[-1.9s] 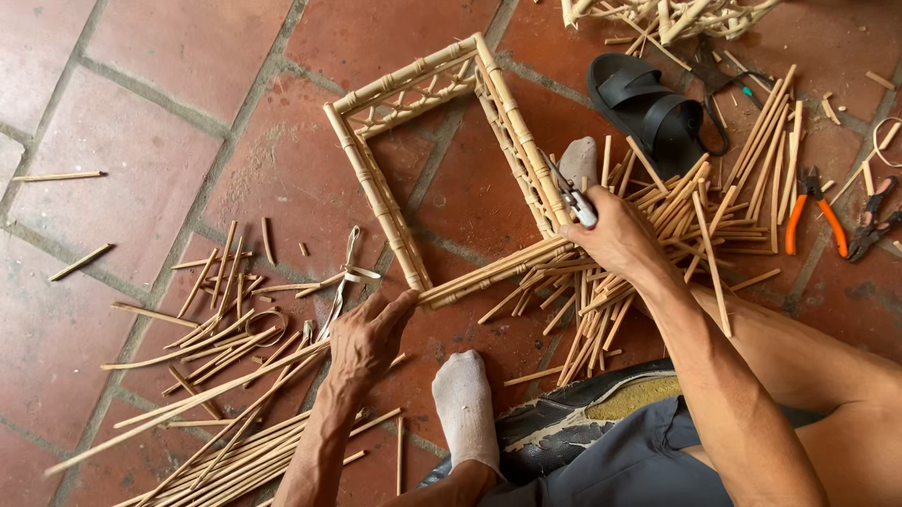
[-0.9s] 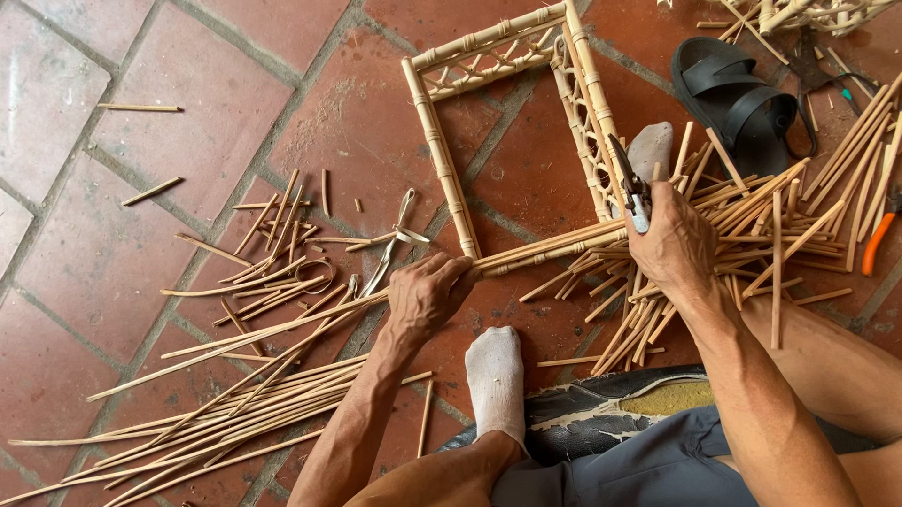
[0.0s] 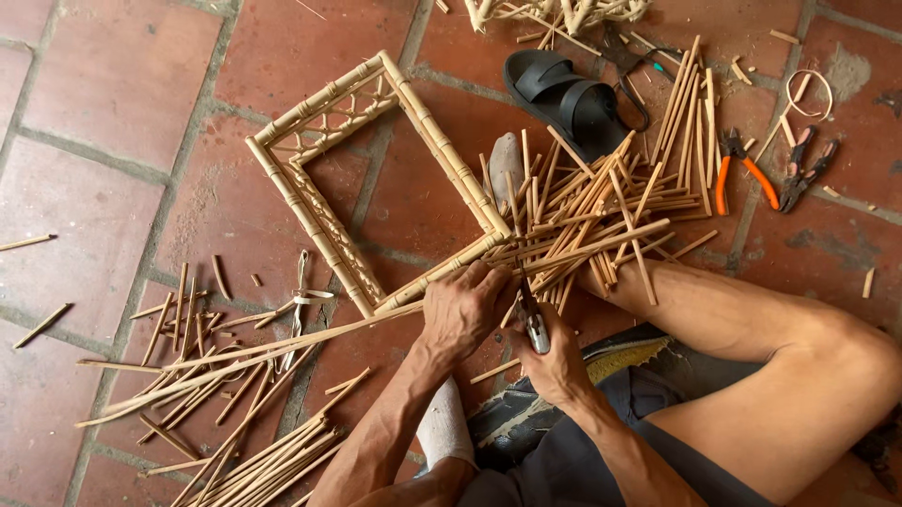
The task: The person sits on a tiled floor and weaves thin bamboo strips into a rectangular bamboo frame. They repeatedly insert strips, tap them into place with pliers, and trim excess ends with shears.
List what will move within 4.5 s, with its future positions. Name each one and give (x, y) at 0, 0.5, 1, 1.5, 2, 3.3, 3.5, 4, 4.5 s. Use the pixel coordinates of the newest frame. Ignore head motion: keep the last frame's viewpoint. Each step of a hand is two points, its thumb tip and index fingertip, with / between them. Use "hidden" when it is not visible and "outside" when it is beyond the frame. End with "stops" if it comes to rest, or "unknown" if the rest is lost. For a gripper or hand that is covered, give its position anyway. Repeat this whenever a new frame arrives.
red-handled pruning shears: (534, 321) (539, 272) (519, 195) (524, 190) (529, 200) (534, 265) (558, 212) (518, 193) (521, 192)
bunch of thin bamboo strips: (381, 318) (330, 367) (323, 351) (333, 340) (330, 342) (371, 350) (370, 319) (376, 316) (387, 311)
left hand: (513, 287)/(505, 274) (475, 313)/(493, 292) (375, 313)/(384, 301) (388, 315)/(378, 312) (390, 309)/(382, 310) (472, 306)/(488, 290) (389, 312)/(396, 302) (380, 315)/(386, 303) (386, 317)/(379, 309)
right hand: (514, 329)/(521, 322) (508, 292)/(513, 283) (506, 222)/(522, 207) (512, 216)/(530, 206) (515, 219)/(531, 194) (505, 292)/(510, 282) (526, 231)/(532, 221) (507, 218)/(522, 206) (507, 223)/(518, 212)

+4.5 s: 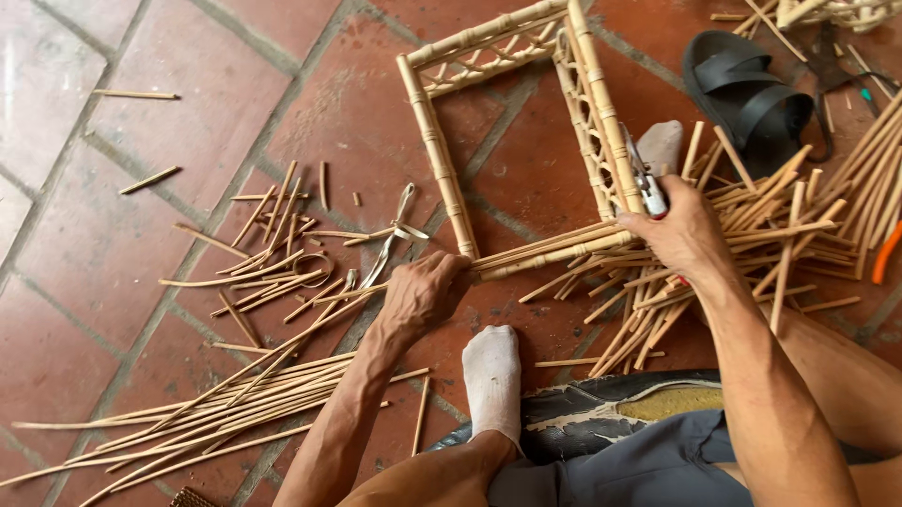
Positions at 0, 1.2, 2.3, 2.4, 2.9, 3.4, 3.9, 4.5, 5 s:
red-handled pruning shears: (648, 190) (607, 326) (637, 269) (669, 255) (635, 196) (653, 191) (674, 244) (602, 346) (596, 341)
bunch of thin bamboo strips: (469, 268) (589, 260) (493, 261) (524, 255) (530, 251) (544, 250) (538, 242) (669, 255) hidden
left hand: (469, 274)/(464, 264) (602, 279)/(581, 267) (519, 259)/(532, 248) (570, 244)/(583, 234) (597, 233)/(593, 224) (474, 279)/(468, 264) (466, 276)/(460, 271) (599, 290)/(599, 282) (343, 252)/(328, 238)
right hand: (621, 218)/(635, 209) (579, 338)/(586, 321) (602, 281)/(609, 263) (631, 263)/(643, 249) (613, 222)/(628, 204) (625, 222)/(639, 220) (645, 250)/(663, 242) (576, 347)/(583, 333) (568, 353)/(577, 320)

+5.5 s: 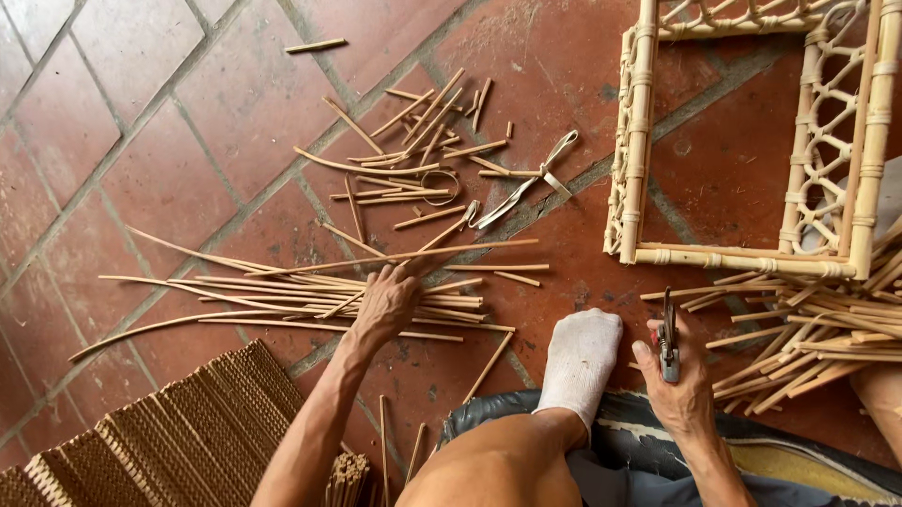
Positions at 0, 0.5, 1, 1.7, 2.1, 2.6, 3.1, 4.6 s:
red-handled pruning shears: (668, 349) (682, 349) (716, 340) (732, 323) (735, 334) (729, 327) (737, 338) (781, 339)
bunch of long thin bamboo strips: hidden hidden hidden (292, 332) (279, 329) (290, 323) (275, 332) (528, 276)
left hand: (420, 294)/(420, 290) (428, 281)/(432, 283) (432, 270)/(446, 255) (299, 314)/(308, 299) (279, 307)/(284, 294) (293, 309)/(296, 296) (284, 320)/(294, 307) (560, 292)/(568, 287)
right hand: (637, 346)/(659, 321) (649, 343)/(673, 315) (679, 333)/(695, 306) (679, 300)/(710, 279) (690, 319)/(714, 302) (686, 321)/(706, 305) (697, 334)/(708, 320) (778, 326)/(810, 307)

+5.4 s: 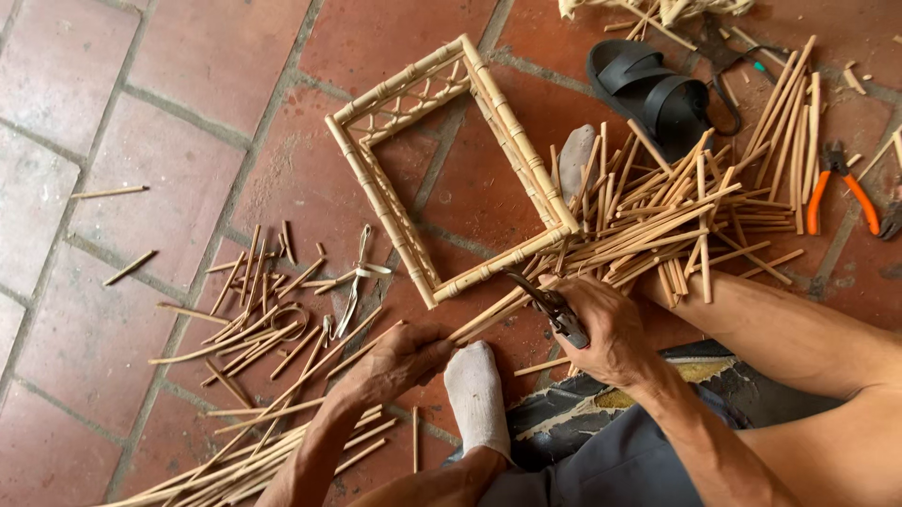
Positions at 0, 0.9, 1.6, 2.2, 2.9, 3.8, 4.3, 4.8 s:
red-handled pruning shears: (561, 315) (591, 213) (582, 196) (599, 190) (606, 188) (578, 323) (589, 282) (569, 192)
bunch of long thin bamboo strips: (388, 369) (338, 334) (347, 322) (322, 351) (325, 366) (405, 314) (346, 345) (337, 348)
left hand: (445, 350)/(454, 350) (470, 274)/(478, 261) (494, 262)/(496, 259) (427, 311)/(420, 286) (448, 305)/(437, 300) (559, 286)/(550, 275) (531, 327)/(540, 299) (423, 306)/(431, 289)
right hand: (560, 307)/(559, 285) (563, 234)/(578, 238) (558, 214)/(574, 226) (571, 216)/(586, 215) (580, 212)/(600, 216) (555, 326)/(564, 322) (555, 310)/(558, 296) (556, 212)/(576, 206)

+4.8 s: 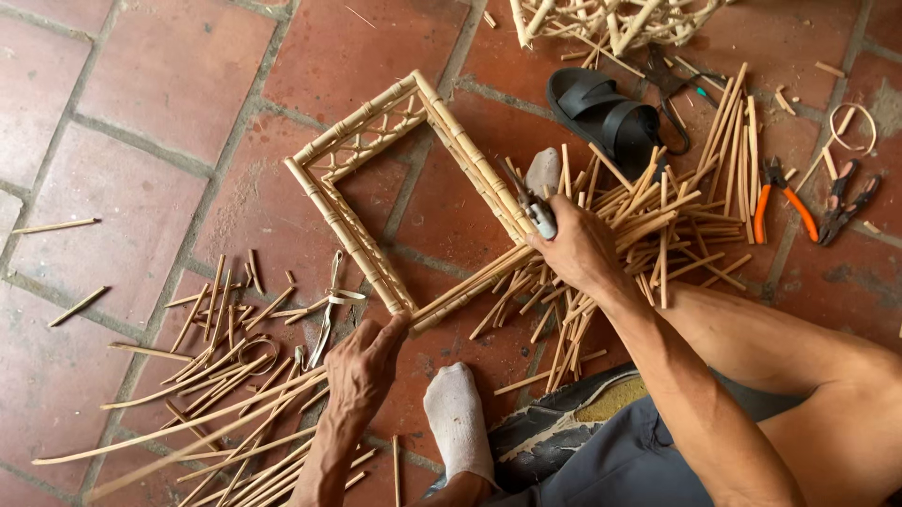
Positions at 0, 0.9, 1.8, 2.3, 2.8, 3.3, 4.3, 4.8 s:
red-handled pruning shears: (537, 211) (539, 208) (564, 212) (531, 341) (602, 308) (569, 224) (541, 212) (555, 203)
bunch of long thin bamboo strips: (310, 380) (310, 386) (322, 374) (396, 333) (365, 336) (344, 358) (361, 355) (372, 347)
left hand: (398, 330)/(406, 313) (404, 331)/(401, 314) (417, 325)/(408, 326) (512, 299)/(497, 298) (541, 319)/(544, 301) (405, 328)/(415, 313) (419, 327)/(419, 312) (423, 326)/(413, 325)
right hand: (525, 231)/(544, 224) (524, 241)/(533, 230) (555, 229)/(567, 216) (514, 361)/(528, 310) (570, 325)/(565, 319) (545, 249)/(545, 229) (526, 242)/(540, 231) (543, 237)/(553, 221)

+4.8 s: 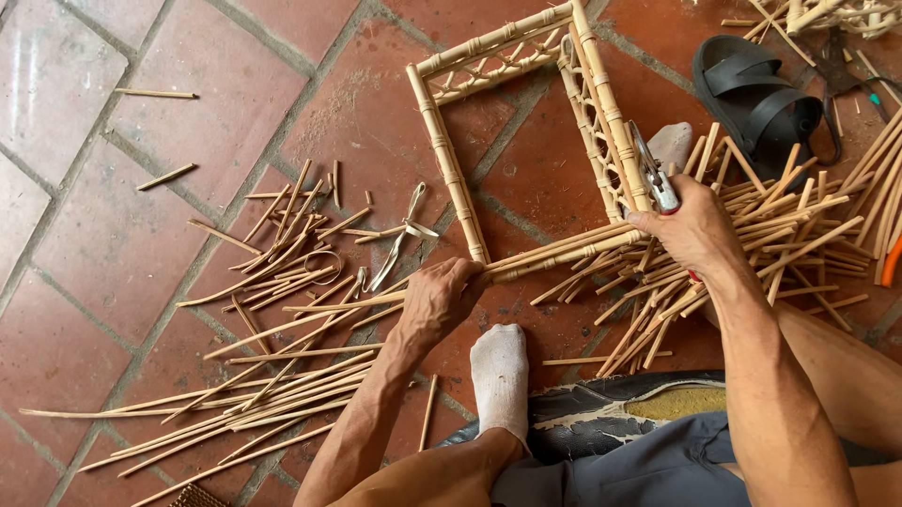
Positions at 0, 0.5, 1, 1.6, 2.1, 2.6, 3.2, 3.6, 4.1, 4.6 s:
red-handled pruning shears: (658, 186) (619, 316) (650, 332) (687, 247) (663, 194) (646, 192) (667, 187) (664, 187) (630, 312) (642, 323)
bunch of long thin bamboo strips: (430, 286) (473, 260) (471, 262) (451, 290) (455, 277) (446, 276) (447, 273) (445, 271) (490, 251) (539, 256)
left hand: (488, 278)/(477, 275) (528, 253)/(514, 247) (645, 281)/(636, 271) (515, 282)/(521, 281) (486, 271)/(485, 261) (481, 268)/(483, 260) (483, 269)/(477, 266) (484, 271)/(476, 264) (525, 252)/(513, 249) (660, 272)/(651, 256)
right hand: (633, 219)/(647, 205) (592, 333)/(595, 318) (617, 327)/(622, 328) (643, 258)/(648, 253) (640, 218)/(654, 218) (625, 218)/(640, 207) (640, 216)/(662, 216) (638, 214)/(657, 213) (602, 330)/(606, 316) (610, 322)/(621, 322)

